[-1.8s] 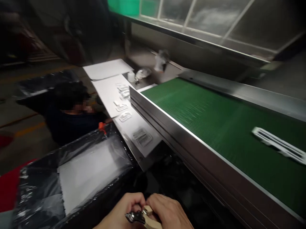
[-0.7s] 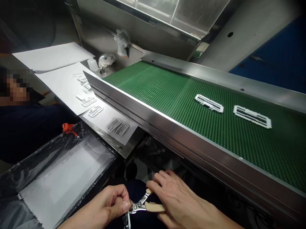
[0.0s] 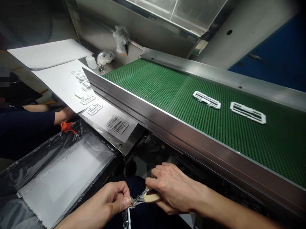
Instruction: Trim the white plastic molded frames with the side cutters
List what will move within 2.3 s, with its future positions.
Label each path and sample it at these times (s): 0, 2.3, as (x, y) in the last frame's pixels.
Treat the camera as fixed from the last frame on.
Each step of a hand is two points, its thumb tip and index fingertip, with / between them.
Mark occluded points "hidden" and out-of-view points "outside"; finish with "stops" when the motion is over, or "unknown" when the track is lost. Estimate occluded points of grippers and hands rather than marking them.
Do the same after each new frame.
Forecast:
side cutters with beige handles: (146, 197) (153, 181)
right hand: (156, 197)/(155, 191) (159, 187)/(154, 180)

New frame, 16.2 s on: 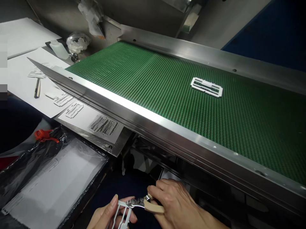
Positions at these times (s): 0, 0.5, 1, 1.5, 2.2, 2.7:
side cutters with beige handles: (146, 204) (149, 189) (134, 194) (138, 186) (135, 199) (135, 202)
white plastic molded frame: hidden (114, 206) (114, 196) (115, 189) (117, 193) (116, 204)
right hand: (157, 207)/(155, 206) (141, 201)/(145, 200) (125, 209)/(128, 203) (125, 198)/(126, 193) (125, 209)/(127, 201) (125, 216)/(130, 206)

